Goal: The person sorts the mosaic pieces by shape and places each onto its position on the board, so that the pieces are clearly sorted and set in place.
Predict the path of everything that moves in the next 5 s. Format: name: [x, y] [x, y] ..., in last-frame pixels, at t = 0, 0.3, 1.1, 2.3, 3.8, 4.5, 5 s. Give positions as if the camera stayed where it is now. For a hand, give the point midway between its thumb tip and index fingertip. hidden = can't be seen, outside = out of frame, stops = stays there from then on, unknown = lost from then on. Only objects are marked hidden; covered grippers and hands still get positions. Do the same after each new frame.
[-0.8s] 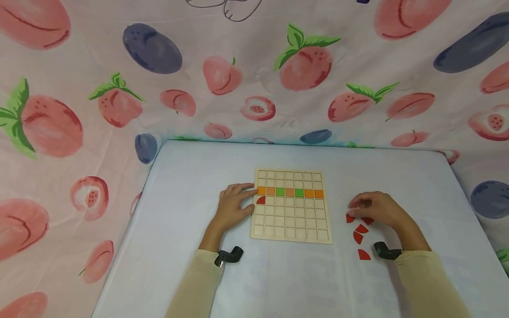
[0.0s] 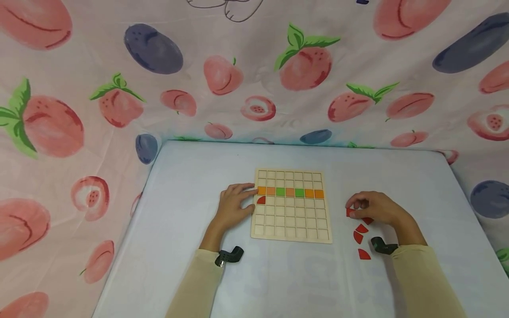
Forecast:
red quarter-circle piece: [349, 213] [350, 213] [350, 213] [340, 207] [291, 201] [273, 198] [272, 200]
right hand: [349, 211] [349, 211] [350, 212] [338, 206] [292, 199] [276, 195] [274, 197]

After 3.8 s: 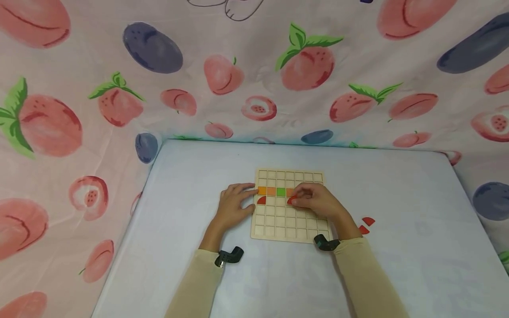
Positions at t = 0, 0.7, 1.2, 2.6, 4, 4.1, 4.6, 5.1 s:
red quarter-circle piece: [292, 201] [273, 198] stops
right hand: [293, 199] [276, 196] [274, 198] [273, 201] [281, 195] [286, 193] [320, 194] [354, 204]

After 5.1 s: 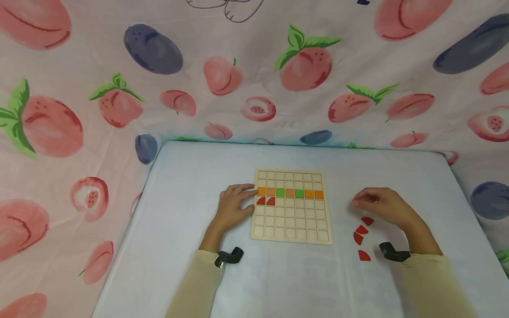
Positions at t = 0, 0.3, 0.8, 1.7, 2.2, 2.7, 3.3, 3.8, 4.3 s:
red quarter-circle piece: [367, 221] [367, 221] [367, 221] [363, 218] [359, 215] [349, 211] [322, 201] [302, 200] [286, 200]
right hand: [353, 204] [362, 211] [366, 219] [362, 219] [358, 216] [350, 213] [322, 202] [302, 200] [286, 199]

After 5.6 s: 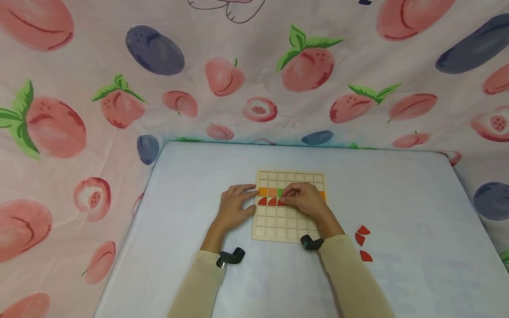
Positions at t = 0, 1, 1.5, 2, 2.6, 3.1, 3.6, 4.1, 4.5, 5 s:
right hand: [283, 198] [283, 201] [284, 202] [284, 202] [289, 203] [318, 208] [342, 217] [347, 224] [352, 230] [357, 241]

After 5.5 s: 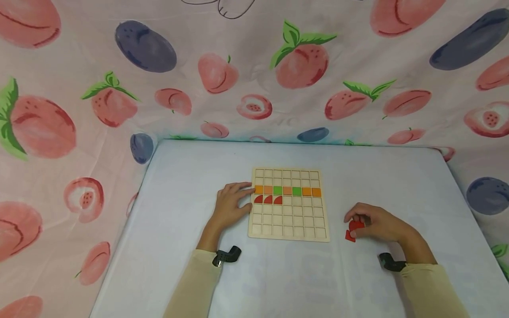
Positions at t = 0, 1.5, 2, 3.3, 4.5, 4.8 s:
red quarter-circle piece: [355, 225] [351, 209] [339, 207] [308, 198] [291, 194] [291, 193]
red quarter-circle piece: [350, 236] [360, 222] stops
red quarter-circle piece: [354, 233] [368, 224] stops
right hand: [348, 228] [347, 213] [337, 205] [311, 197] [295, 191] [294, 190]

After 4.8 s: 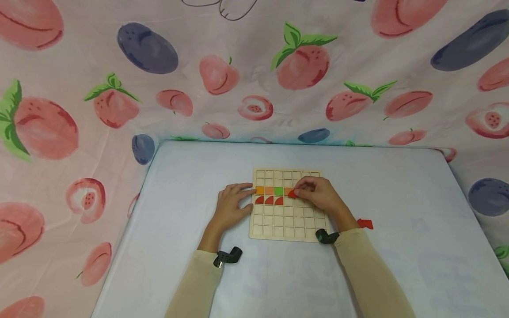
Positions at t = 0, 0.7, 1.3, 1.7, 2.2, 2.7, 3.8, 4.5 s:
right hand: [295, 191] [293, 188] [290, 190] [290, 193] [291, 196] [291, 195] [344, 196] [355, 215]

